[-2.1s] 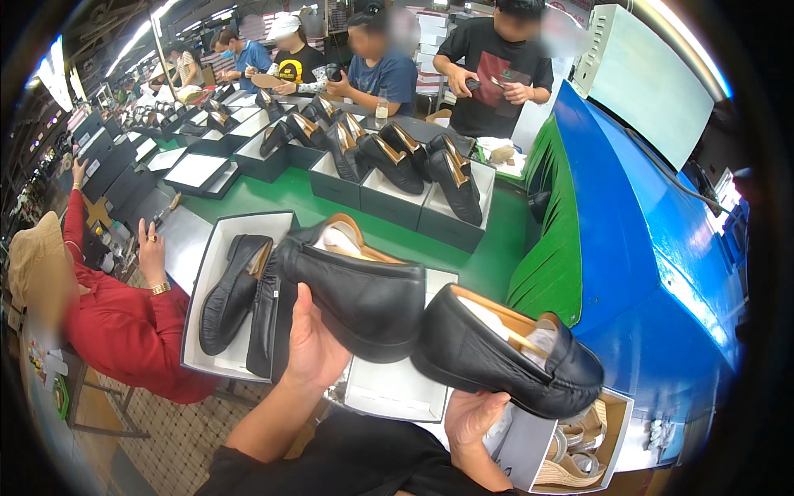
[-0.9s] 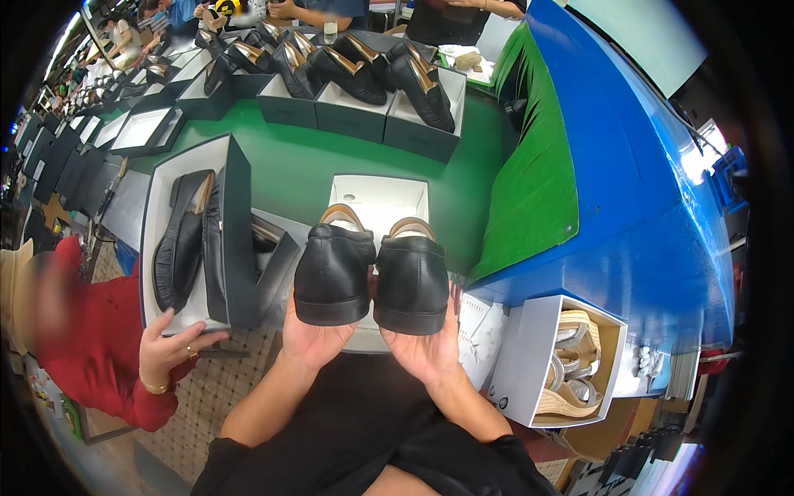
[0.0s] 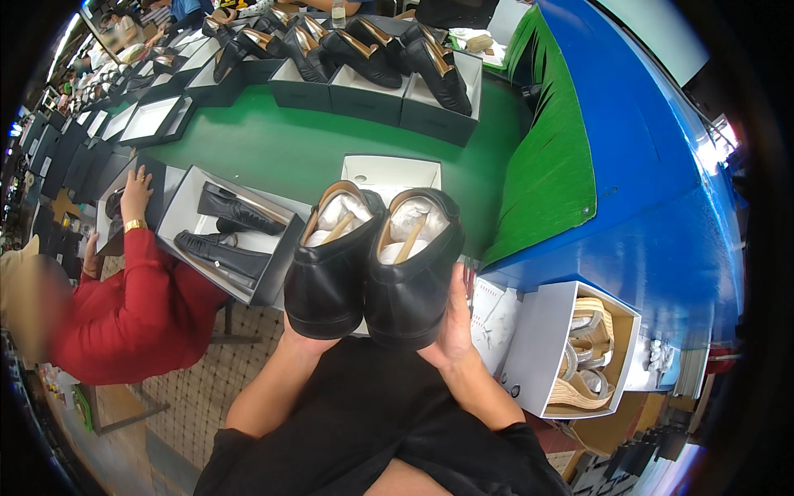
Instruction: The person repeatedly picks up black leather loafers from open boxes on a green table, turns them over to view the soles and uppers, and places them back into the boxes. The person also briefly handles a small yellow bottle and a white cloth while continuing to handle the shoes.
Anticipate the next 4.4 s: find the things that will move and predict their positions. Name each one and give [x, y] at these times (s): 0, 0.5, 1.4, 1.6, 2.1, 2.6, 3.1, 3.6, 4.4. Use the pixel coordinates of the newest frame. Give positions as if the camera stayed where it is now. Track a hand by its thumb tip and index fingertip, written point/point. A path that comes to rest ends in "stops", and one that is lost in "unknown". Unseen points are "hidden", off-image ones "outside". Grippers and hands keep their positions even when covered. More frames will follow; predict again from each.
black leather loafer: [331, 263] [282, 258] [265, 248] [271, 251] [306, 248] [302, 231] [291, 259] [272, 260] [281, 249]
black leather loafer: [412, 267] [365, 239] [352, 223] [356, 225] [397, 227] [401, 228] [405, 257] [414, 248] [410, 238]
left hand: [310, 252]/[345, 232] [263, 250]/[305, 223] [232, 247]/[288, 213] [235, 246]/[294, 216] [276, 272]/[322, 239] [291, 298]/[298, 242] [261, 304]/[322, 264] [245, 306]/[258, 238] [290, 322]/[241, 235]
right hand: [458, 264]/[409, 244] [412, 243]/[407, 214] [392, 308]/[397, 241] [402, 298]/[396, 244] [418, 257]/[394, 252] [414, 279]/[405, 256] [425, 273]/[383, 278] [445, 280]/[425, 250] [427, 298]/[457, 245]

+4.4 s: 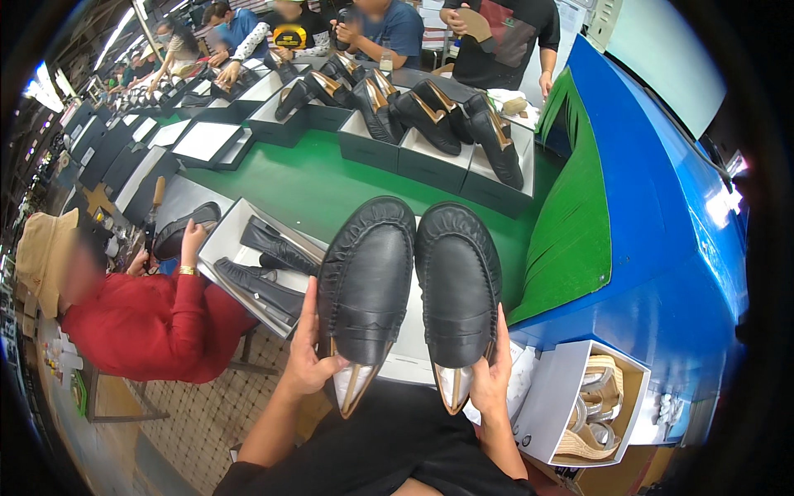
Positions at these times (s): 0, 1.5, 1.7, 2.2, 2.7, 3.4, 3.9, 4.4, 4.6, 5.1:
black leather loafer: [366, 298] [408, 304] [401, 299] [393, 315] [297, 287] [148, 257] stops
black leather loafer: [457, 298] [474, 288] [496, 271] [450, 286] [421, 233] [247, 250] [232, 250] [220, 242] [222, 244] [236, 239]
dark shoebox with white interior: [409, 329] [409, 329] [409, 329] [404, 314] [314, 280] [218, 252] [220, 240] stops
left hand: [350, 360]/[310, 276] [430, 307]/[400, 269] [420, 327]/[402, 287] [377, 327]/[367, 308] [265, 305]/[263, 285] [171, 274]/[167, 261] [215, 286]/[209, 271] [220, 281]/[213, 261] [236, 287]/[233, 263] [252, 257]/[245, 233]
right hand: [467, 349]/[496, 306] [509, 299]/[495, 281] [549, 298]/[514, 278] [481, 294]/[457, 288] [475, 257]/[438, 246] [247, 235]/[265, 223] [239, 232]/[251, 211] [250, 254]/[238, 221] [263, 253]/[255, 222] [258, 280]/[266, 243]

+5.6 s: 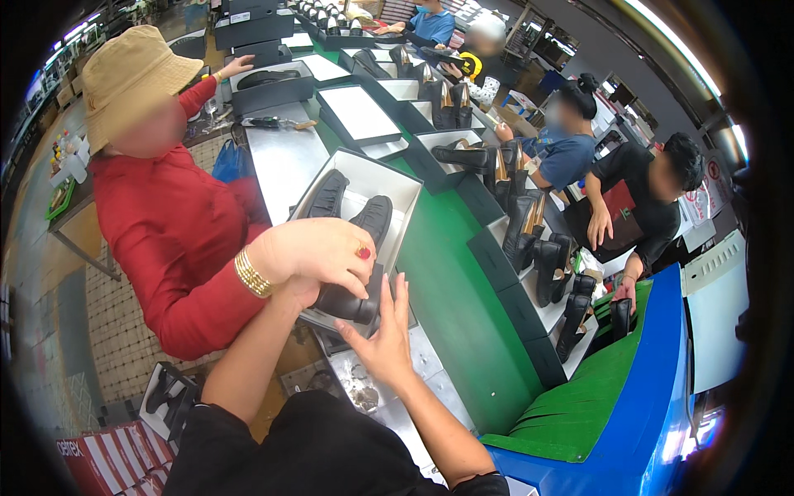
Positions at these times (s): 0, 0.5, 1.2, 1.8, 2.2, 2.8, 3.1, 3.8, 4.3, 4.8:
black leather loafer: [360, 260] [343, 265] [309, 215] [313, 153] stops
dark shoebox with white interior: [531, 298] [531, 298] [531, 298] [531, 298] [534, 318] [486, 374] [472, 388] [468, 391] [475, 408] [541, 428]
black leather loafer: [562, 263] [562, 263] [562, 263] [562, 263] [558, 290] [516, 335] [504, 342] [502, 338] [526, 362] [484, 386]
black leather loafer: [546, 270] [546, 270] [546, 270] [546, 270] [540, 294] [489, 338] [475, 350] [473, 354] [467, 403] [494, 422]
left hand: [336, 242]/[356, 244] [320, 229]/[345, 229] [272, 209]/[295, 191] [388, 387]/[398, 369] [390, 381]/[394, 365] [417, 390]/[423, 376] [415, 391]/[419, 378] [407, 394]/[421, 372] [387, 392]/[385, 381] [389, 352]/[439, 365]
right hand: [342, 322]/[386, 276] [334, 311]/[370, 264] [329, 298]/[345, 258] [505, 319]/[522, 309] [502, 328]/[504, 328] [438, 391]/[440, 391] [448, 403]/[447, 397] [494, 349]/[507, 344] [495, 394]/[503, 388] [464, 451]/[485, 443]

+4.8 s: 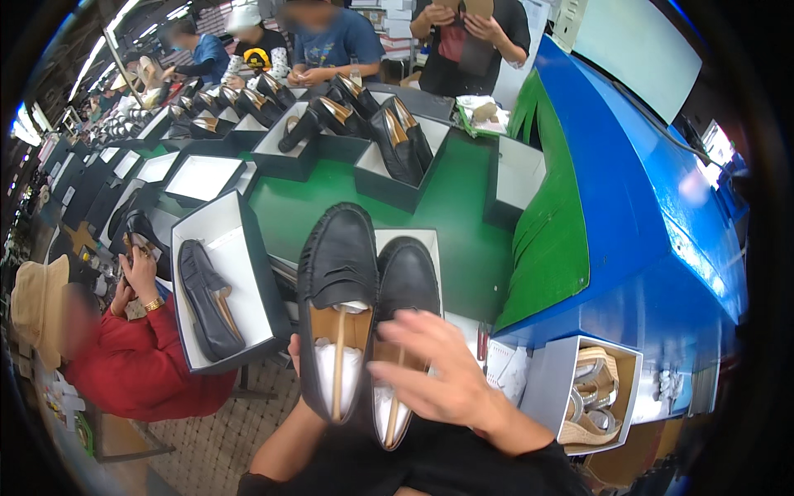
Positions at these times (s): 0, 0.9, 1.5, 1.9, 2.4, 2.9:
black leather loafer: [337, 308] [375, 313] [420, 322] stops
black leather loafer: [404, 329] [441, 301] [437, 315] [396, 349] [389, 351] [369, 364]
left hand: [283, 336]/[332, 313] [368, 371]/[339, 313] [371, 336]/[354, 308] [338, 282]/[381, 248] [328, 297]/[370, 261] [286, 319]/[342, 263]
right hand: [405, 377]/[404, 359] [430, 370]/[452, 319] [452, 377]/[458, 331] [459, 385]/[455, 361] [428, 399]/[440, 419] [457, 396]/[444, 424]

